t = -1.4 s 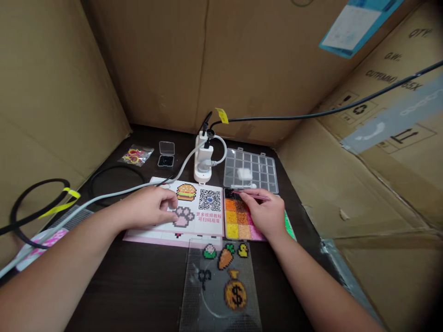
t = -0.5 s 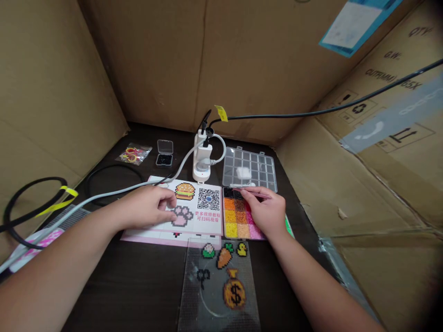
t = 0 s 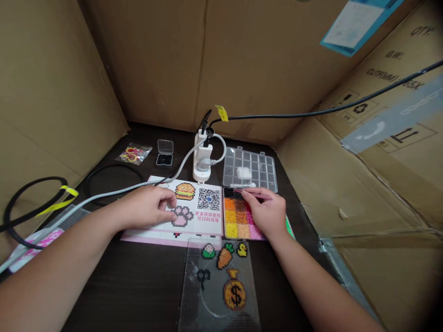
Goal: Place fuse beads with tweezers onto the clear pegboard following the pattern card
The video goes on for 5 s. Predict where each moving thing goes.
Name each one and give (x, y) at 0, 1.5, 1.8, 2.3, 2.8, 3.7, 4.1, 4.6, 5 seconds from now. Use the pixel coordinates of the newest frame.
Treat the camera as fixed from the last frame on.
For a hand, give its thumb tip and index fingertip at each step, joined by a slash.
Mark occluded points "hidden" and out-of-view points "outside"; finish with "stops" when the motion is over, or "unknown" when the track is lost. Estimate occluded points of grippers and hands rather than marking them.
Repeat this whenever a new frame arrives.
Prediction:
pink tweezers: (252, 193) (253, 192) (263, 195) (278, 254) (257, 294) (238, 307) (237, 307) (247, 305) (317, 226)
left hand: (175, 216)/(170, 211) (176, 217)/(171, 212) (176, 218)/(171, 212) (177, 223)/(172, 212) (180, 225)/(173, 210) stops
right hand: (243, 191)/(242, 192) (243, 190)/(243, 192) (251, 191)/(254, 191) (269, 250)/(269, 246) (243, 286)/(243, 294) (225, 303)/(222, 311) (223, 303)/(219, 310) (231, 297)/(230, 304) (286, 214)/(287, 210)

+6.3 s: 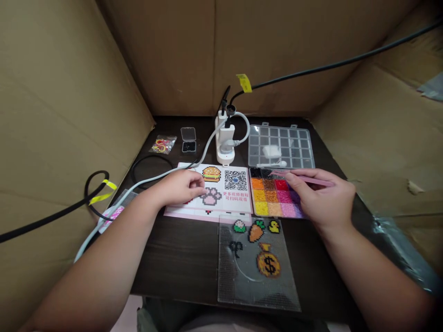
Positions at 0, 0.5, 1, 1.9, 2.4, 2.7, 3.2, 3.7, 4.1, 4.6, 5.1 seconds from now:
left hand: (208, 193)/(201, 193) (205, 184)/(200, 190) (206, 191)/(200, 191) (205, 181)/(201, 188) (206, 184)/(201, 189) (206, 184)/(200, 189) (205, 186)/(198, 192) (201, 184)/(195, 190) (199, 184)/(193, 191) (199, 184)/(193, 191) (204, 189)/(196, 192)

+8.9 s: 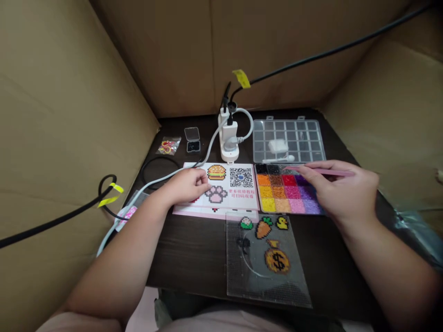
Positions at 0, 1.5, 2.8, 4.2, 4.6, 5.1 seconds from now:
pink tweezers: (320, 171) (286, 165) (284, 164) (284, 164) (307, 164) (321, 186)
right hand: (299, 166)/(302, 165) (274, 164)/(274, 165) (277, 163)/(276, 164) (276, 163)/(277, 164) (291, 162)/(296, 164) (304, 180)/(308, 181)

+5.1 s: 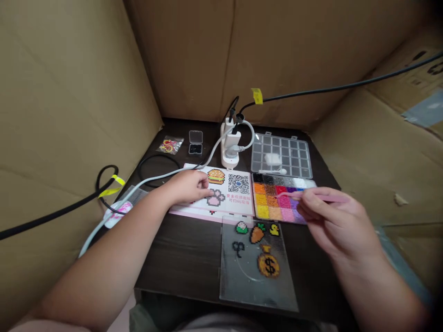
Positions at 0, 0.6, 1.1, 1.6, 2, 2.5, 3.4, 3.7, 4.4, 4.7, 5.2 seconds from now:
pink tweezers: (311, 196) (297, 237) (288, 254) (276, 257) (277, 255) (273, 258) (270, 259) (270, 259) (289, 248) (299, 226) (314, 197)
left hand: (212, 194)/(202, 192) (211, 194)/(202, 192) (210, 194)/(203, 191) (212, 195)/(203, 191) (208, 199)/(204, 191) (213, 204)/(204, 191) (211, 203)/(203, 191) (212, 203)/(204, 191) (214, 203)/(204, 191) stops
right hand: (298, 190)/(300, 192) (287, 235)/(289, 234) (270, 253)/(275, 255) (262, 257)/(262, 260) (261, 256)/(260, 258) (260, 257)/(260, 262) (258, 259)/(258, 266) (258, 261)/(257, 264) (274, 247)/(276, 250) unknown

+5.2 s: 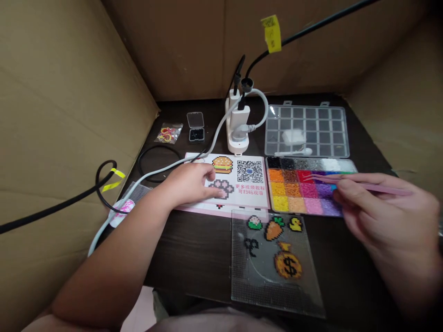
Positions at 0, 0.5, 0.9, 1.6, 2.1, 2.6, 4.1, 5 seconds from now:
pink tweezers: (360, 184) (361, 185) (364, 180) (309, 160) (311, 158) (310, 158) (300, 265) (303, 263)
right hand: (332, 179)/(343, 177) (334, 179)/(346, 175) (334, 173)/(342, 172) (295, 157)/(296, 159) (293, 155)/(295, 157) (292, 155)/(294, 158) (283, 264)/(283, 268) (283, 260)/(284, 271)

